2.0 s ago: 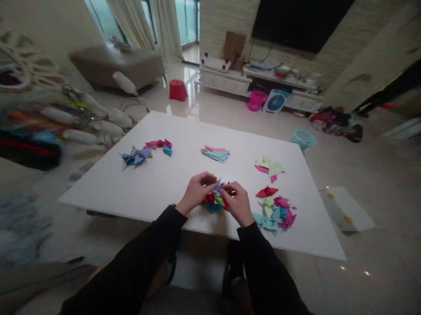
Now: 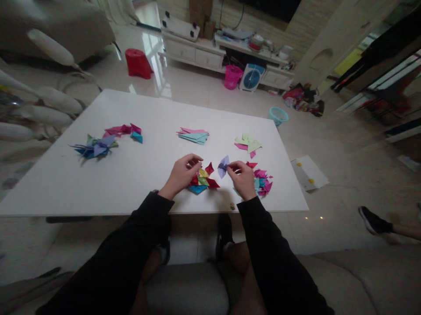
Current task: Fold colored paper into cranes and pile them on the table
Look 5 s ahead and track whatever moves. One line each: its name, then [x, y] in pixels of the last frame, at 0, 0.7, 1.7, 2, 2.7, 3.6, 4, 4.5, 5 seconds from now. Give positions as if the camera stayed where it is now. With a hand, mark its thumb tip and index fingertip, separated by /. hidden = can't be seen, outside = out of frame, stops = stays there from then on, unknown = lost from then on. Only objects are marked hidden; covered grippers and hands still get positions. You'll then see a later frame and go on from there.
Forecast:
lavender paper crane: [224, 166] [280, 182] [275, 180] stops
lavender paper crane: [103, 145] [103, 145] [103, 145] [103, 145] [96, 142] [198, 163] [204, 161] [204, 160] [203, 165]
left hand: [201, 163]/[203, 163] [200, 167]/[203, 164] [168, 162]/[169, 156] unknown
right hand: [228, 167]/[227, 168] [282, 181]/[285, 184] [205, 178]/[206, 176] [199, 180]/[198, 180] [203, 179]/[202, 181] [205, 168]/[205, 170] [208, 168]/[209, 171] [205, 166]/[206, 169] [203, 170]/[204, 173]

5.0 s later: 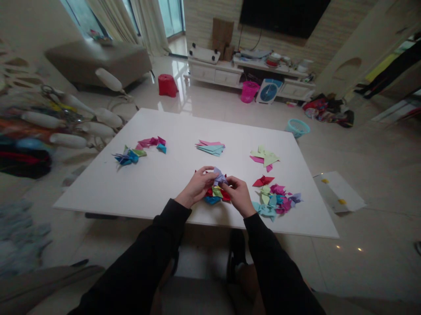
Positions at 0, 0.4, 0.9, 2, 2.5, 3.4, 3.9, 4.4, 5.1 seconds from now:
lavender paper crane: [219, 177] [217, 175] [218, 176] [225, 174] [226, 181] [256, 197] [255, 197] hidden hidden
lavender paper crane: [122, 157] [122, 157] [122, 157] [122, 157] [122, 157] [122, 157] [122, 157] [122, 157] [132, 144]
left hand: [220, 175]/[214, 169] [220, 173]/[216, 170] [220, 174]/[217, 172] [226, 179]/[223, 177] [222, 183]/[222, 178] [218, 181]/[219, 176] [203, 175]/[203, 170] [148, 166]/[141, 162] [141, 158]/[136, 152]
right hand: [219, 183]/[220, 185] [218, 183]/[218, 185] [219, 184]/[220, 186] [228, 176]/[229, 183] [234, 180]/[235, 181] [264, 196]/[260, 189] [260, 192]/[256, 187] [246, 185]/[243, 182] [243, 183]/[241, 182]

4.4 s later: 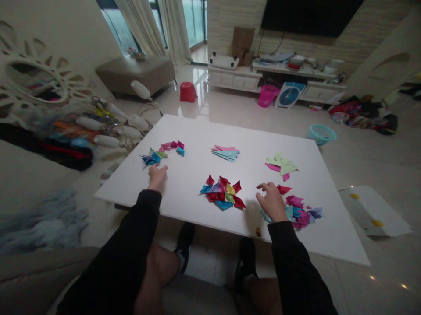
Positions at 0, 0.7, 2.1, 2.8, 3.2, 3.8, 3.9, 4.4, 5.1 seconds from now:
lavender paper crane: [148, 158] [156, 147] [236, 183] [237, 186] [236, 185] [237, 185] [238, 185] [237, 186] [236, 191]
left hand: [168, 167]/[162, 163] [162, 160]/[159, 154] [227, 184]/[228, 183] [231, 187]/[233, 188] [232, 187]/[233, 187] [235, 186]/[235, 187] [235, 186]/[235, 187] [237, 186]/[234, 187] [228, 184]/[231, 184]
right hand: [259, 193]/[256, 189] [256, 191]/[255, 190] [241, 186]/[239, 186] [243, 189]/[239, 189] [242, 190]/[237, 190] [240, 192]/[235, 190] [238, 192]/[234, 189] [237, 194]/[234, 189] [252, 186]/[248, 179]

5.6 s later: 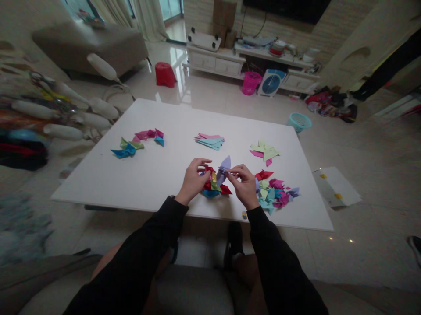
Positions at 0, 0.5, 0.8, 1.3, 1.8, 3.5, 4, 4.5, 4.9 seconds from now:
lavender paper crane: [224, 171] [222, 174] [222, 175] [278, 174] [273, 180] stops
blue folded paper: [120, 153] [120, 153] [120, 153] [120, 153] [120, 153] hidden [222, 171] [223, 174] [227, 171]
left hand: [210, 170]/[213, 162] [219, 175]/[216, 174] [219, 175]/[216, 173] [214, 172]/[212, 167] [212, 171]/[210, 166] unknown
right hand: [227, 173]/[225, 172] [226, 173]/[227, 174] [228, 174]/[226, 176] [283, 176]/[281, 177] [280, 178]/[281, 174] [230, 175]/[228, 177] [235, 172]/[232, 167] [226, 177]/[222, 174] [231, 172]/[229, 175]

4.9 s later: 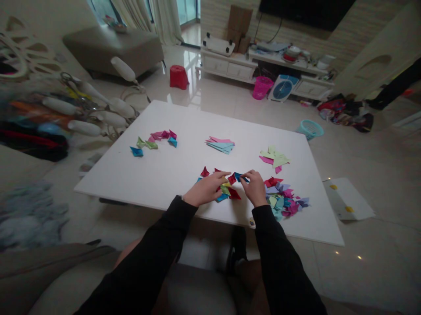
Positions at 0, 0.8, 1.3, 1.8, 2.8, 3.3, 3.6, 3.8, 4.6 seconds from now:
blue folded paper: [239, 177] [231, 176] stops
blue folded paper: [199, 181] [199, 181] [199, 181] [199, 181] [196, 184] [193, 188] [192, 187] [191, 187] [188, 185]
red folded paper: [234, 194] [234, 194] [234, 194] [234, 193] [235, 188] [223, 178] stops
left hand: [221, 189]/[232, 184] [205, 172]/[211, 169] [199, 174]/[202, 169] [198, 183]/[196, 180] [192, 184]/[194, 183] [196, 179]/[198, 172] [209, 179]/[212, 174] unknown
right hand: [241, 178]/[239, 180] [235, 177]/[234, 178] [235, 178]/[233, 174] [236, 194]/[237, 191] [242, 191]/[239, 192] [230, 183]/[227, 184] [228, 183]/[227, 184] [229, 183]/[228, 184] [234, 184]/[231, 184]

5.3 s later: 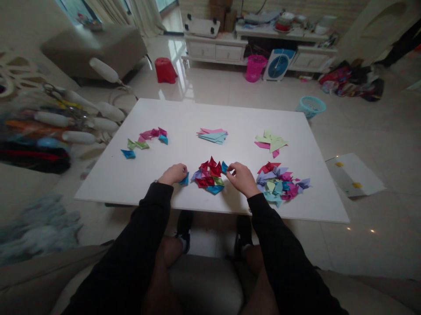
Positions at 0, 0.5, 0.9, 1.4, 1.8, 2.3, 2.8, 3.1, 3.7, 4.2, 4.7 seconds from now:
blue folded paper: [184, 179] [204, 171] stops
light green folded paper: [142, 145] [142, 145] [142, 145] [142, 145] [143, 147] [143, 149] [150, 154] [189, 159] [212, 180] stops
blue folded paper: [128, 154] [128, 154] [128, 154] [128, 154] [128, 154] [128, 154] [128, 154] [128, 154] [128, 154] [128, 154] [140, 144]
left hand: [183, 175]/[186, 175] [203, 166]/[203, 166] [170, 159]/[169, 155] [154, 154]/[154, 151] unknown

